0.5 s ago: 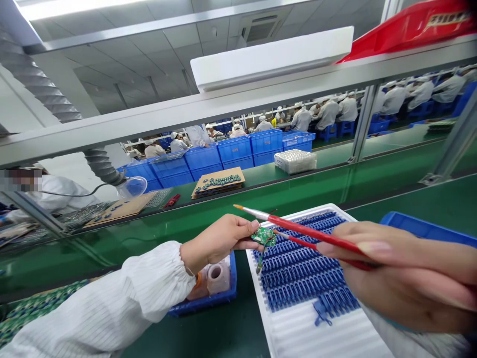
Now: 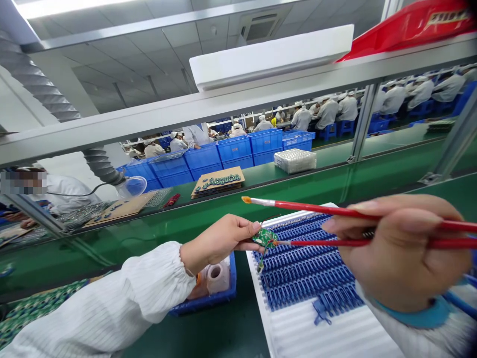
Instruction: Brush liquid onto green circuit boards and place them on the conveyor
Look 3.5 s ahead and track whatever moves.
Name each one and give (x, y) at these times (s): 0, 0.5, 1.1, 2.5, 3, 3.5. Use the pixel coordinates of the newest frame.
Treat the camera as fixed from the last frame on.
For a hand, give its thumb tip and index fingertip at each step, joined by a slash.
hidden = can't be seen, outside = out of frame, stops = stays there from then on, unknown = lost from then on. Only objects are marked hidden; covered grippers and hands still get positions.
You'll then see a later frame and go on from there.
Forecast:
pair of red-handled brushes: hidden (382, 221) hidden hidden (451, 245) (369, 243)
green circuit board with wires: (265, 239) (262, 236) (264, 239) (255, 201) stops
left hand: (272, 225)/(265, 241) (265, 219)/(259, 240) (267, 218)/(251, 241) (243, 197)/(241, 195) (302, 248)/(312, 228) (350, 320)/(338, 265)

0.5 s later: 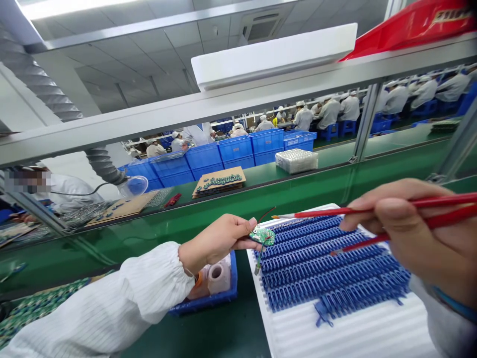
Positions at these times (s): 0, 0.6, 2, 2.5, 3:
pair of red-handled brushes: (388, 223) hidden hidden (459, 248) (374, 244)
green circuit board with wires: (263, 237) (266, 240) (256, 202) stops
left hand: (266, 219)/(261, 240) (268, 219)/(253, 242) (245, 197)/(242, 195) (305, 250)/(314, 229) (353, 323)/(341, 266)

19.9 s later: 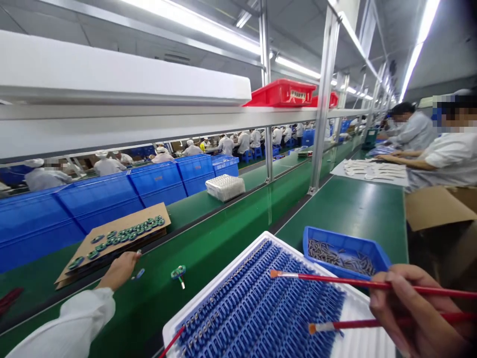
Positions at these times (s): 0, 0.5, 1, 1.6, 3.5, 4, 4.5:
pair of red-handled brushes: (388, 303) (372, 336) outside hidden hidden hidden hidden
right hand: (386, 276)/(382, 287) (361, 293)/(352, 306) unknown

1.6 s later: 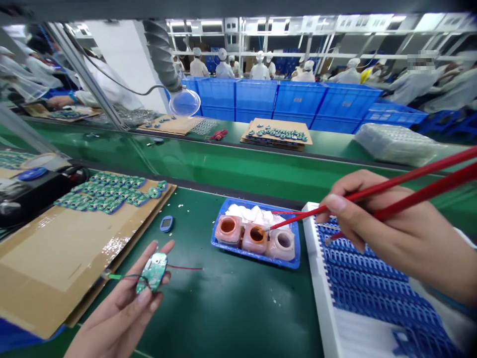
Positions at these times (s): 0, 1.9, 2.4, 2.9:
pair of red-handled brushes: (376, 202) (383, 227) (393, 245) (396, 249)
green circuit board with wires: (153, 272) hidden (169, 296) (181, 291)
right hand: (326, 197)/(328, 213) (324, 221)/(320, 233) (339, 232)/(331, 241) (348, 237)/(336, 243)

